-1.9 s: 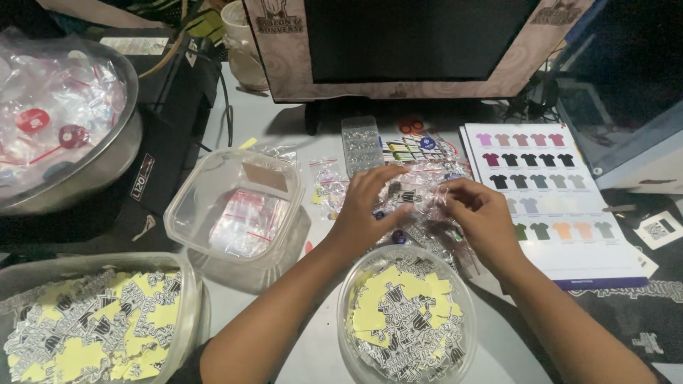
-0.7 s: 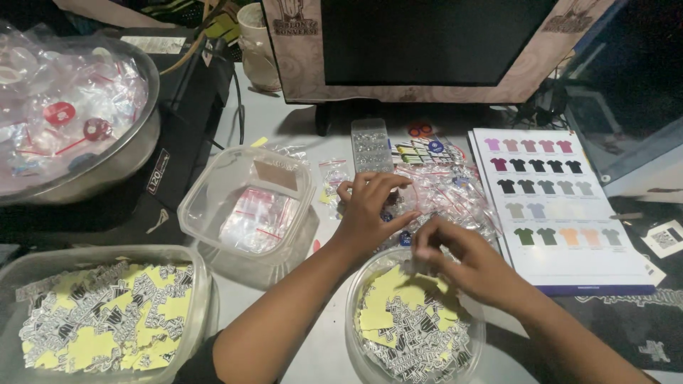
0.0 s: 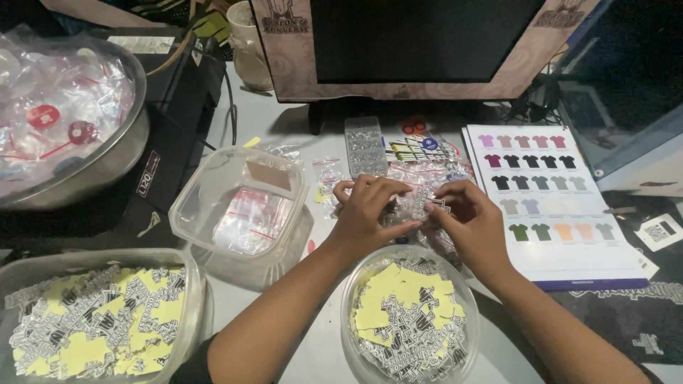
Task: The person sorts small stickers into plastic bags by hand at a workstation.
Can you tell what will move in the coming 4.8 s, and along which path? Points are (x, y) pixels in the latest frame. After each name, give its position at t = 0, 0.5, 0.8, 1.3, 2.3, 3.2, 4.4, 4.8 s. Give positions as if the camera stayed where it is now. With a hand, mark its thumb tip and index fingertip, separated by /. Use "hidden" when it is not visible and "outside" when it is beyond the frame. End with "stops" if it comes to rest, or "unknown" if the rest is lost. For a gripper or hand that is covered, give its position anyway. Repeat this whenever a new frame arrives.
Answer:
small clear zip bag: (396, 207) (398, 208) (399, 207) (404, 217) (408, 203) (414, 209) (418, 204) (420, 203)
black-and-white logo sticker: (429, 201) (425, 205) (416, 204) (415, 216) hidden hidden hidden hidden
left hand: (418, 228)/(413, 193) (416, 223)/(411, 191) (417, 221)/(409, 189) (418, 225)/(415, 199) (411, 204)/(407, 169) (412, 208)/(413, 198) stops
right hand: (420, 209)/(434, 195) (417, 214)/(429, 196) (419, 216)/(423, 205) (427, 225)/(423, 213) (428, 212)/(433, 203) (426, 214)/(434, 207) (437, 211)/(438, 203) (437, 211)/(440, 200)

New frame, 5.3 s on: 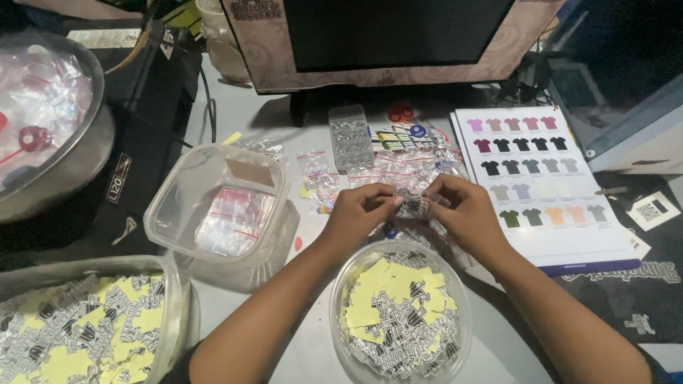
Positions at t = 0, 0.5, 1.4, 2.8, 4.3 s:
small clear zip bag: (411, 206) (414, 198) (403, 198) (410, 167) hidden
left hand: (403, 205)/(402, 196) (393, 195)/(391, 187) (397, 194)/(396, 186) (362, 181)/(370, 167) (244, 213)/(248, 206)
right hand: (420, 206)/(427, 197) (420, 202)/(416, 198) (414, 206)/(416, 200) (436, 171)/(435, 149) (431, 201)/(448, 182)

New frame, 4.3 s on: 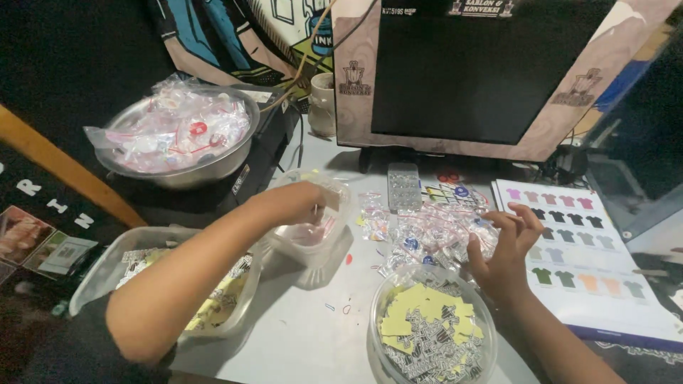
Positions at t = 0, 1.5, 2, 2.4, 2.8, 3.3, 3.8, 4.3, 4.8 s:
left hand: (319, 222)/(322, 218) (422, 233)/(416, 232) (413, 232)/(408, 229) (413, 228)/(407, 233) (410, 224)/(407, 221) (406, 219)/(398, 205) (432, 265)/(436, 219) (429, 269)/(436, 232) (426, 260)/(430, 229)
right hand: (470, 234)/(485, 219) (433, 244)/(432, 236) (441, 240)/(442, 240) (444, 243)/(448, 240) (441, 246)/(453, 228) (444, 246)/(455, 229) (439, 253)/(449, 232) (439, 253)/(448, 234) (447, 251)/(433, 247)

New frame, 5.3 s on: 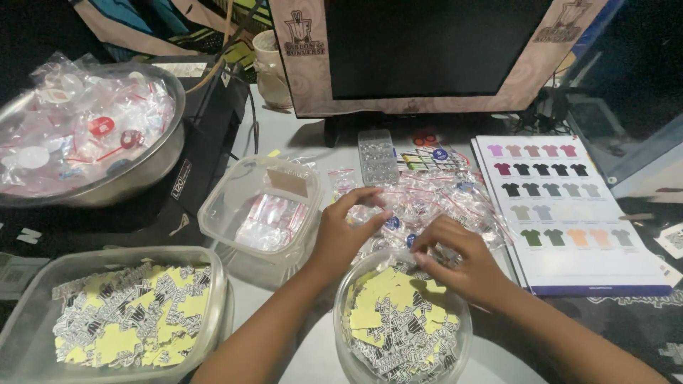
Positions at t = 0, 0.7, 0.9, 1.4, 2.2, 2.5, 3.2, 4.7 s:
small clear zip bag: (369, 213) (365, 214) (365, 213) (374, 215) (383, 218) (382, 219) (389, 222) (393, 224)
black-and-white logo sticker: hidden hidden (408, 275) (428, 191) (426, 202) (434, 189) (416, 215) (413, 221)
left hand: (392, 219)/(383, 192) (386, 214)/(378, 194) (389, 217)/(378, 194) (396, 225)/(387, 197) (401, 232)/(394, 202) (400, 232)/(393, 202) (405, 238)/(401, 204) (407, 241)/(403, 204)
right hand: (413, 259)/(410, 252) (421, 289)/(409, 277) (411, 275)/(402, 264) (431, 194)/(427, 186) (416, 208)/(426, 181) (427, 199)/(439, 199) (412, 221)/(418, 207) (415, 225)/(412, 210)

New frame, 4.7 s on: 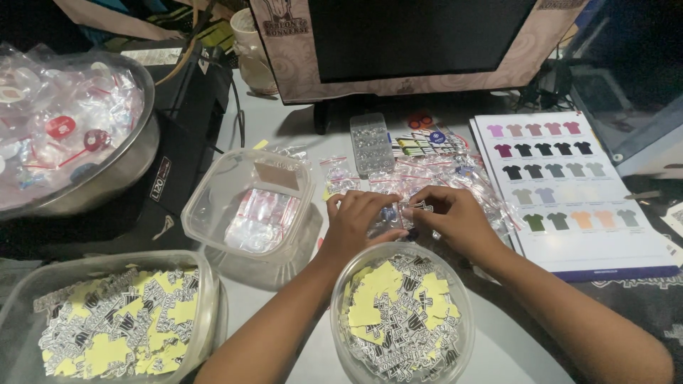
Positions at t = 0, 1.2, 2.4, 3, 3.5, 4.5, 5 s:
small clear zip bag: (387, 217) (385, 216) (387, 216) (387, 221) (371, 206) (379, 207) (379, 206)
black-and-white logo sticker: hidden hidden hidden hidden hidden (429, 186) (407, 201)
left hand: (403, 233)/(398, 196) (402, 232)/(400, 191) (404, 234)/(398, 195) (407, 238)/(404, 202) (395, 221)/(387, 185) (401, 227)/(393, 188) (399, 225)/(389, 185)
right hand: (411, 217)/(407, 202) (408, 213)/(402, 207) (396, 218)/(399, 210) (395, 224)/(391, 211) (405, 290)/(408, 266) (426, 192)/(428, 176) (405, 210)/(413, 196)

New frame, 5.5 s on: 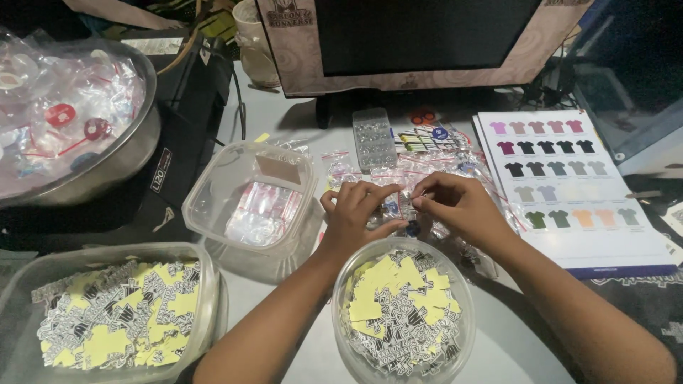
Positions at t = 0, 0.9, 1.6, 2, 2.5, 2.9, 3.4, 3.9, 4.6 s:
left hand: (405, 225)/(400, 186) (409, 228)/(407, 191) (392, 210)/(391, 202) (394, 210)/(393, 201) (401, 222)/(397, 209) (397, 213)/(391, 198) (386, 204)/(385, 196) stops
right hand: (412, 210)/(411, 199) (405, 218)/(403, 201) (407, 212)/(411, 203) (409, 214)/(414, 207) (412, 216)/(414, 214) (411, 210)/(410, 202) (411, 211)/(409, 197) (415, 207)/(412, 197) (414, 207)/(413, 201)

